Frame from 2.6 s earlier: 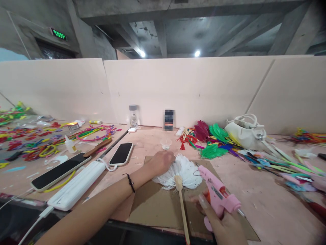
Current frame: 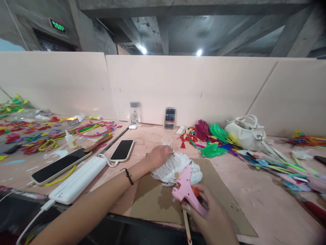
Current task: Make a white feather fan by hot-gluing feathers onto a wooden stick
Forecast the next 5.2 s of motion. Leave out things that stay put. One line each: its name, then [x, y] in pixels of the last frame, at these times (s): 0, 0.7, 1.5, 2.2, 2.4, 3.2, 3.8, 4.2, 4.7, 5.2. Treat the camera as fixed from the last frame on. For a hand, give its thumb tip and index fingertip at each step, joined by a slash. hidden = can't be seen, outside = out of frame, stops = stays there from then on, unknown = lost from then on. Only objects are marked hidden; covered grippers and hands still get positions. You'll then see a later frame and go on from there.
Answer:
pink hot glue gun: [185, 188] [185, 187] [230, 191] [230, 191] [230, 191] [227, 187] [225, 186] [226, 186] [225, 187] [230, 188]
pale green tweezers: hidden hidden hidden hidden hidden [183, 167] [186, 179] [175, 173] [171, 176] [194, 185]
left hand: [172, 154]/[171, 156] [157, 132]/[159, 133] [169, 137]/[168, 133] [170, 136]/[168, 132] [170, 136]/[169, 132] [189, 177]/[192, 179] [193, 191]/[198, 192] [178, 186]/[179, 189] [168, 193]/[173, 191] [194, 188]/[192, 192]
right hand: [187, 202]/[189, 189] [186, 201]/[189, 189] [212, 193]/[214, 190] [213, 192]/[211, 205] [213, 190]/[212, 209] [203, 186]/[209, 181] [200, 189]/[208, 181] [202, 190]/[207, 186] [201, 190]/[208, 185] [205, 188]/[210, 185]

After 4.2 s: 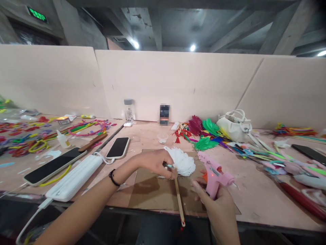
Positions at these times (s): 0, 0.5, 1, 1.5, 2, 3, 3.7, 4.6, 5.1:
pink hot glue gun: [214, 174] [214, 176] [218, 176] [218, 176] [216, 176] [228, 201] [228, 200] [227, 199] [216, 186]
pale green tweezers: [170, 166] [165, 169] [187, 175] [189, 178] [185, 176] [178, 170] [179, 171] [174, 169] [169, 158]
left hand: [172, 178]/[173, 181] [163, 185]/[167, 183] [186, 178]/[184, 182] [191, 181]/[183, 184] [187, 174]/[181, 183] [190, 162]/[189, 174] [189, 162]/[191, 176] [188, 161]/[184, 175] [178, 146]/[180, 156]
right hand: [193, 179]/[198, 176] [193, 179]/[199, 175] [196, 178]/[201, 175] [196, 179]/[198, 182] [196, 179]/[200, 177] [222, 213]/[200, 217] [221, 210]/[204, 211] [221, 205]/[205, 209] unknown

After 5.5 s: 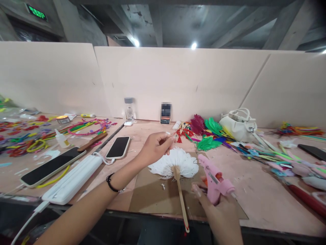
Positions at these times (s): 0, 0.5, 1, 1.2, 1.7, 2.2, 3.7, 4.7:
pink hot glue gun: [214, 180] [200, 178] [193, 178] [193, 178] [192, 179] stops
left hand: [175, 138]/[172, 148] [172, 145]/[169, 150] [177, 145]/[174, 148] [176, 147]/[174, 147] unknown
right hand: [197, 183]/[203, 179] [185, 192]/[187, 181] [185, 192]/[189, 174] [185, 192]/[190, 175] [185, 192]/[190, 177] [184, 193]/[192, 177] [184, 193]/[190, 177] [183, 192]/[189, 179]

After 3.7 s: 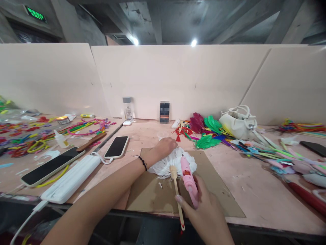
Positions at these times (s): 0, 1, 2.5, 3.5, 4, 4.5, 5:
pink hot glue gun: [188, 179] [187, 178] [185, 178] [185, 178] [203, 176] [203, 176] [197, 181]
pale green tweezers: hidden hidden hidden hidden [152, 176] [157, 184] [163, 195]
left hand: [175, 147]/[173, 149] [174, 147]/[173, 149] [174, 147]/[173, 146] [172, 130]/[171, 133] [152, 179]/[156, 183] [157, 184]/[163, 186] [168, 193]/[172, 195]
right hand: [181, 192]/[188, 176] [180, 191]/[186, 178] [181, 189]/[185, 179] [181, 188]/[185, 179] [194, 181]/[189, 177] [192, 182]/[190, 177] [179, 191]/[182, 186]

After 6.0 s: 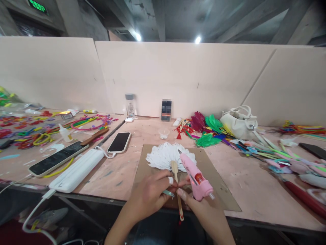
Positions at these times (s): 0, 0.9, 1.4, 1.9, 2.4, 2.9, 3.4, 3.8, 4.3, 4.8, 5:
pink hot glue gun: hidden [198, 174] [204, 174] stops
pale green tweezers: [168, 193] [164, 181] [163, 176] [176, 182] [176, 182] [170, 178] hidden hidden hidden hidden hidden
left hand: [168, 190]/[175, 192] [163, 184]/[167, 183] [163, 179]/[170, 177] [173, 184]/[180, 182] [173, 186]/[178, 186] [172, 184]/[175, 185] [169, 182]/[166, 191] [170, 183]/[165, 192] [170, 182]/[173, 186] [168, 177]/[167, 186] [157, 169]/[157, 176]

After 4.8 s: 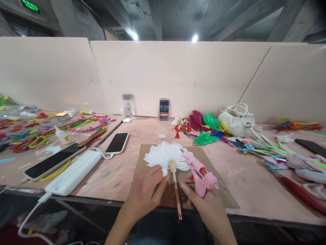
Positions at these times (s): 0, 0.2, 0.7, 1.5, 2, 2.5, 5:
pink hot glue gun: [201, 174] [200, 173] [200, 173] [203, 174] [202, 173] [201, 174] [210, 201]
pale green tweezers: hidden hidden hidden [178, 187] hidden hidden [164, 189]
left hand: [166, 177]/[166, 186] [155, 170]/[155, 177] [136, 170]/[138, 165] [175, 189]/[183, 184] [173, 190]/[187, 185] [175, 191]/[188, 185] [169, 176]/[171, 180]
right hand: [182, 181]/[186, 178] [183, 181]/[186, 180] [183, 181]/[186, 180] [184, 183]/[189, 180] [184, 184]/[189, 180] [184, 186]/[187, 182] [210, 217]/[194, 215]

